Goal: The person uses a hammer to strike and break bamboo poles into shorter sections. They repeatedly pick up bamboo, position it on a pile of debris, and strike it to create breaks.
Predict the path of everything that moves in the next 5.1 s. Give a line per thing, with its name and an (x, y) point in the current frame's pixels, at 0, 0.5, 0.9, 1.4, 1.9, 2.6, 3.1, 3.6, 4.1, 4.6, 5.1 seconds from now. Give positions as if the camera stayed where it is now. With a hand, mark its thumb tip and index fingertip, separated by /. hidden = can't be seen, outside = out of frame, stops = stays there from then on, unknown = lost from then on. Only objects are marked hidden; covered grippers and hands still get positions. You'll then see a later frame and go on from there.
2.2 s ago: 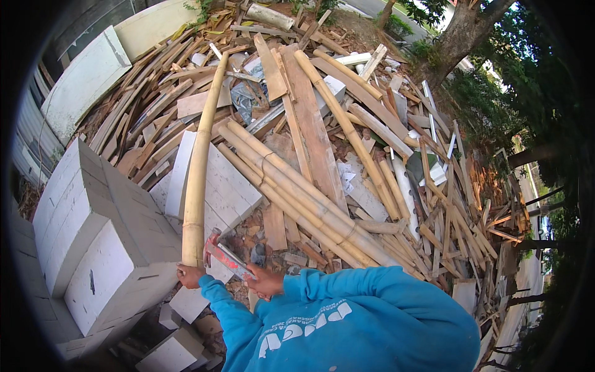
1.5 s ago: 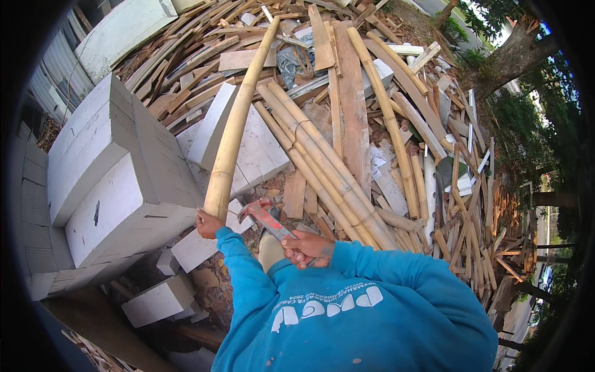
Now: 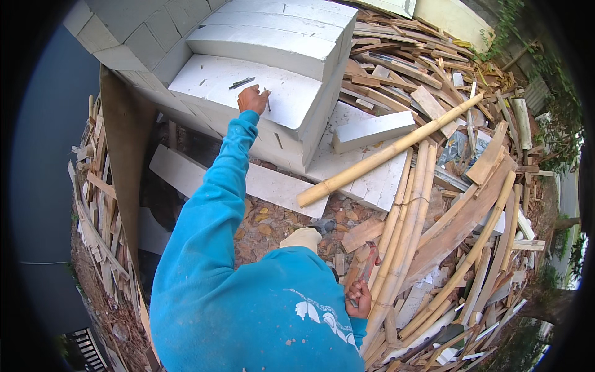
red claw hammer: (366, 270) (346, 287) hidden hidden hidden (358, 283) (340, 250) (331, 246) (347, 241) (362, 235) (328, 265)
long yellow bamboo pole: (390, 152) (390, 152) (387, 153) (393, 154) (383, 161) (370, 186) (278, 273) (247, 287) (258, 272) (266, 294) (305, 264)
long metal nail: (268, 100) (279, 96) stops
left hand: (265, 89)/(257, 84) (355, 191)/(349, 177) (337, 192)/(331, 176) (333, 193)/(328, 173) (341, 195)/(337, 184) (262, 252)/(263, 255) (213, 325)/(221, 313) (210, 326)/(203, 309) (283, 270)/(274, 261) (286, 294)/(278, 276) (243, 318)/(234, 295)
right hand: (365, 281)/(362, 283) (337, 297)/(334, 298) unknown

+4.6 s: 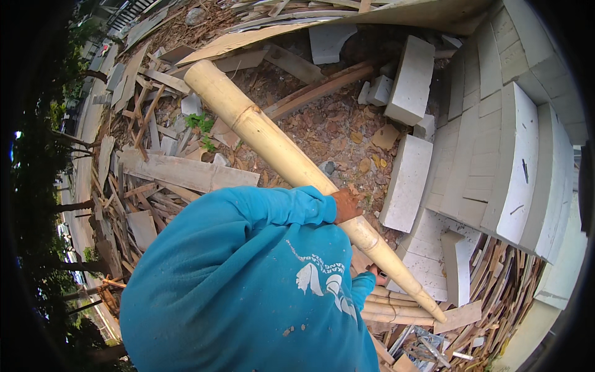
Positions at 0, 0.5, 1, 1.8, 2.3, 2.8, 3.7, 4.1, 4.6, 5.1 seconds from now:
red claw hammer: (377, 273) (357, 250) (335, 204) (342, 193) (357, 203) (393, 205) (500, 180) (537, 136) (528, 144) (500, 154)
long yellow bamboo pole: (316, 186) (366, 235) (377, 208) (342, 120) (341, 139) (349, 144) (392, 132) stops
left hand: (336, 220)/(356, 209) (295, 171)/(323, 159) (336, 183)/(374, 159) (298, 131)/(314, 110) (299, 153)/(310, 135) (313, 160)/(322, 139) (361, 146)/(366, 126) stops
right hand: (389, 272)/(390, 265) (367, 256)/(371, 246) (354, 205)/(352, 194) (343, 192)/(337, 186) (348, 207)/(343, 201) (387, 212)/(379, 209) (467, 193)/(474, 193) (521, 147)/(516, 151) (511, 151)/(505, 156) (478, 163)/(474, 170)

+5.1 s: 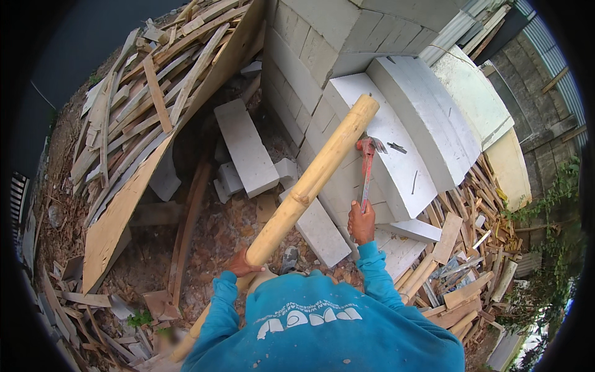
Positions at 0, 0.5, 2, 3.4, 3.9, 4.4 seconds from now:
red claw hammer: (366, 173) (365, 218) (366, 163) (372, 125) (365, 129) (364, 134)
long yellow bamboo pole: (272, 234) (268, 221) (275, 238) (283, 231) (283, 235) (269, 252)
long metal nail: (370, 95) hidden (346, 159) (357, 128) (362, 127) (357, 127)
left hand: (263, 269)/(251, 248) (263, 251)/(246, 241) (281, 254)/(261, 240) (287, 249)/(268, 233) (287, 250)/(269, 233) (290, 247)/(272, 230)
right hand: (354, 203)/(356, 210) (359, 245)/(363, 247) (374, 149)/(373, 146) (403, 81)/(396, 92) (403, 86)/(398, 103) (397, 92)/(393, 109)

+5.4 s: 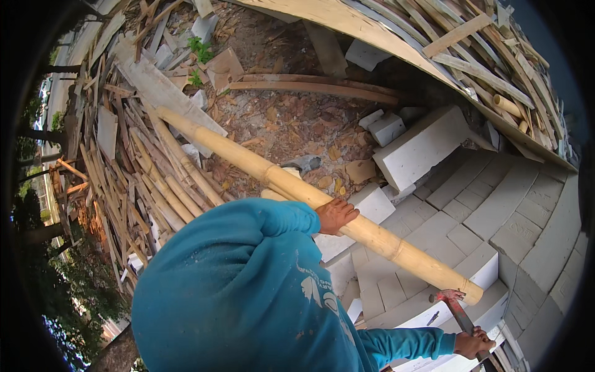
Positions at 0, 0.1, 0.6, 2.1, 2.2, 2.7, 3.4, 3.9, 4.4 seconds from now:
red claw hammer: (461, 318) (461, 316) (460, 303) (402, 264) (401, 263) (406, 261) (346, 328) (323, 288) (231, 299)
long yellow bamboo pole: (316, 199) (308, 194) (287, 178) (337, 181) (336, 177) (334, 168) (249, 66) stops
long metal nail: (460, 294) hidden hidden (388, 258) (385, 257) (418, 248) (366, 298) (332, 237) (354, 276)
left hand: (340, 233)/(358, 212) (342, 233)/(358, 213) (338, 227)/(357, 212) (344, 209)/(362, 198) (343, 207)/(360, 197) (346, 201)/(363, 191) (371, 225)/(375, 216) (347, 238)/(341, 242) (345, 278)/(346, 276)
right hand: (491, 344)/(482, 344) (489, 345)/(491, 345) (480, 317)/(478, 316) (410, 293)/(399, 288) (409, 292)/(397, 287) (416, 285)/(403, 285) outside/(339, 370) (324, 309)/(307, 300) (241, 307)/(232, 297)

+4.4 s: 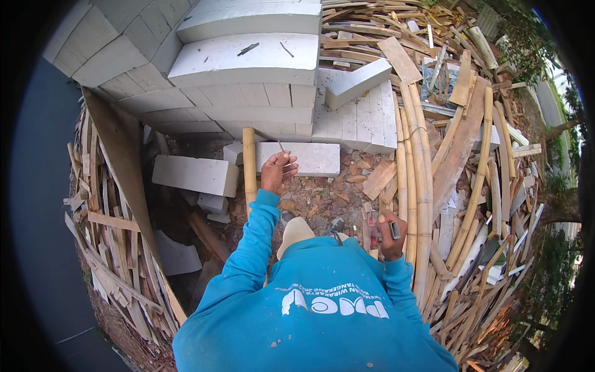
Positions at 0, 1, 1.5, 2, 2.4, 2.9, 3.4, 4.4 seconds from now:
red claw hammer: (383, 231) (382, 240) (374, 185) (384, 184) (406, 260) (406, 320) (403, 315) (356, 318)
tied bundle of bamboo poles: (414, 191) (414, 191) (414, 191) (414, 191) (414, 191) (414, 191) (419, 224) (409, 209)
long metal nail: (282, 149) (288, 52) (288, 52) (288, 52) (288, 52) hidden hidden hidden
left hand: (287, 155)/(289, 153) (297, 76)/(298, 78) (366, 179)/(365, 192) (384, 194)/(378, 201) (389, 223)/(380, 221) (308, 197)/(298, 197) (306, 191)/(299, 191) (321, 181)/(315, 182)
right hand: (382, 217)/(382, 231) (384, 226)/(375, 232) (365, 182)/(365, 187) (366, 208)/(370, 203) (399, 259)/(396, 259) (407, 315)/(406, 313) (403, 310)/(401, 309) (353, 310)/(351, 310)

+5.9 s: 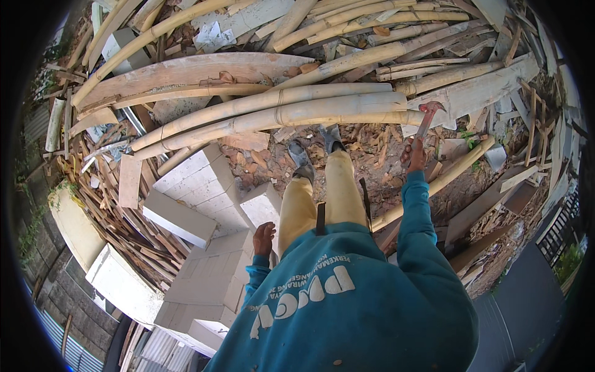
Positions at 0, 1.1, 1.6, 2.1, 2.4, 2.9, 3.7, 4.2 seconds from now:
red claw hammer: (423, 128) (361, 136) (365, 170) (367, 173) (365, 174) (363, 175) (374, 174) (376, 175)
tied bundle of bamboo poles: (279, 109) (279, 109) (312, 97) (329, 96) (325, 89) (339, 97) (339, 101) (320, 108)
left hand: (269, 226)/(271, 224) (292, 202)/(290, 201) (356, 113)/(348, 89) (373, 113)/(372, 89) (369, 105)/(370, 83) (373, 106)/(375, 83) (379, 123)/(378, 103) (377, 131)/(378, 114)
right hand: (420, 139)/(408, 138) (358, 150)/(355, 155) (359, 184)/(357, 188) (358, 185)/(354, 189) (356, 185)/(353, 189) (354, 186)/(350, 190) (367, 187)/(363, 190) (371, 189)/(368, 192)

